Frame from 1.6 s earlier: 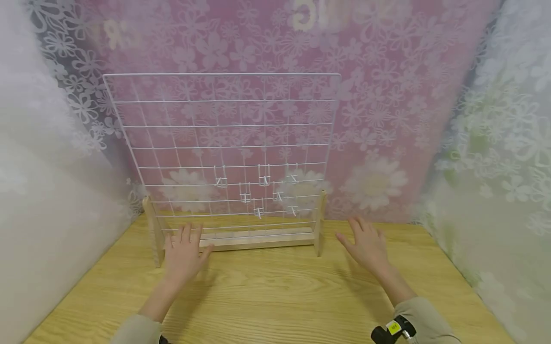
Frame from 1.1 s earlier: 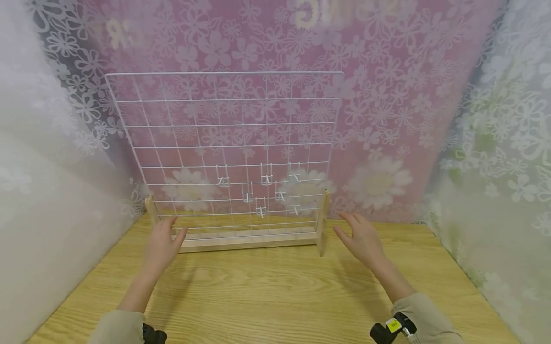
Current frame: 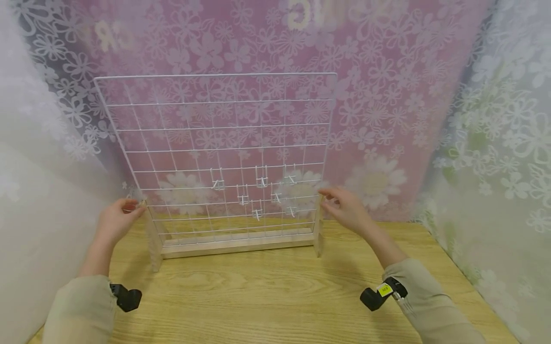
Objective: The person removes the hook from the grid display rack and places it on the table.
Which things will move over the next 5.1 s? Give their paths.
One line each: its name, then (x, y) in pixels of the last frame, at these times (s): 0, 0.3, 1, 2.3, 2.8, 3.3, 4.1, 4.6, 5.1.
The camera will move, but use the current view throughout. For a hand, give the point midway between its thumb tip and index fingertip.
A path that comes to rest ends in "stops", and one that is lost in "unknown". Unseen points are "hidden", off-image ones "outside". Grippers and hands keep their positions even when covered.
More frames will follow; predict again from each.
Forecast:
white metal hook: (292, 179) (292, 179) (292, 179) (291, 180) (290, 180) (289, 179) (302, 181) (306, 190) (296, 205)
right hand: (325, 198) (320, 189) (306, 177) (295, 176) (294, 177) (294, 176) (309, 179) (312, 195) (306, 211)

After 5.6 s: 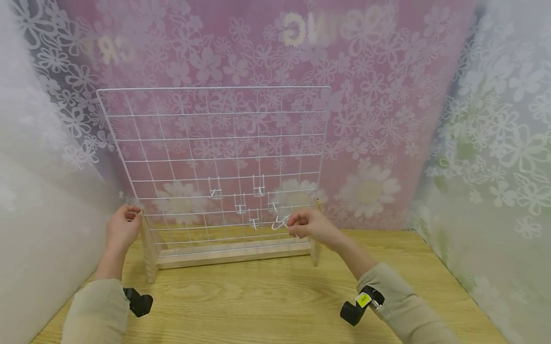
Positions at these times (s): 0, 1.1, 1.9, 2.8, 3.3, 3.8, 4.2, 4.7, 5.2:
white metal hook: (282, 223) (261, 257) (249, 279) (245, 297) stops
right hand: (295, 228) (273, 259) (261, 280) (256, 296) (256, 296) (257, 294) (259, 293) (268, 281) (281, 265)

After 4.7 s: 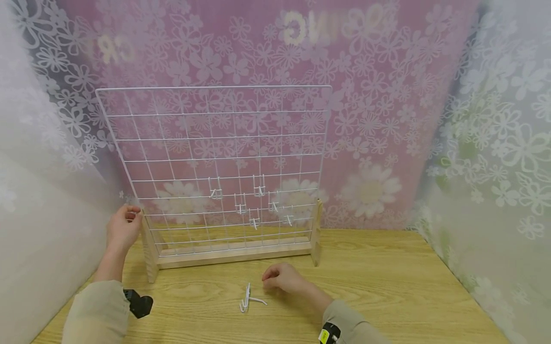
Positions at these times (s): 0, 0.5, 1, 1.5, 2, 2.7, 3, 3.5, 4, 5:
white metal hook: (288, 221) (288, 221) (288, 221) (288, 221) (288, 221) (288, 221) (288, 221) (288, 220) (289, 221) (287, 239)
right hand: (269, 282) (282, 265) (290, 248) (294, 234) (297, 221) (292, 217) (291, 217) (292, 216) (294, 219) (298, 246)

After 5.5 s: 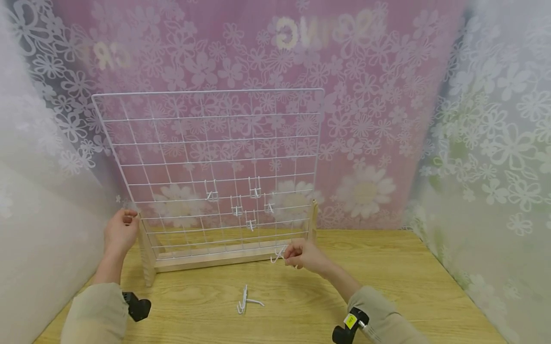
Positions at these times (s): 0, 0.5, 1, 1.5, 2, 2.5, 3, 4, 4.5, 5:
white metal hook: (280, 254) (274, 271) (273, 284) (273, 291) (273, 293) stops
right hand: (291, 260) (287, 274) (285, 285) (285, 290) (286, 293) (285, 294) (284, 293) (288, 275) (288, 258) (287, 244)

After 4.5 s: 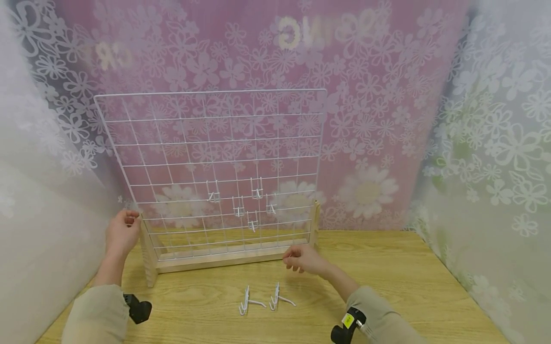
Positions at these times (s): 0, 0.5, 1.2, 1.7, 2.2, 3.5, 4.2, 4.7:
white metal hook: (271, 208) (271, 208) (271, 208) (271, 208) (271, 208) (268, 206) (276, 211) (277, 221)
right hand: (290, 259) (289, 245) (286, 221) (283, 210) (277, 205) (274, 204) (285, 216) (288, 225)

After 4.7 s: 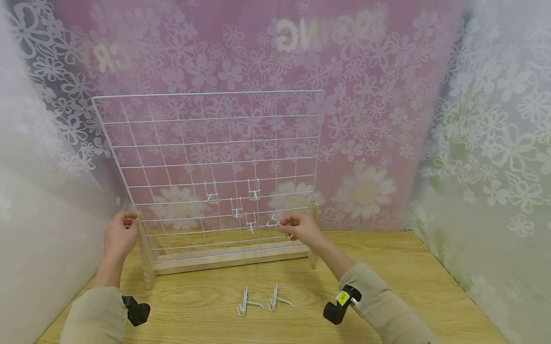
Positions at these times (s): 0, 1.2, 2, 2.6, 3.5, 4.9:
white metal hook: (275, 222) (287, 251) (299, 265) (306, 274) (306, 287) (308, 293)
right hand: (286, 226) (299, 254) (309, 267) (318, 277) (317, 287) (315, 290)

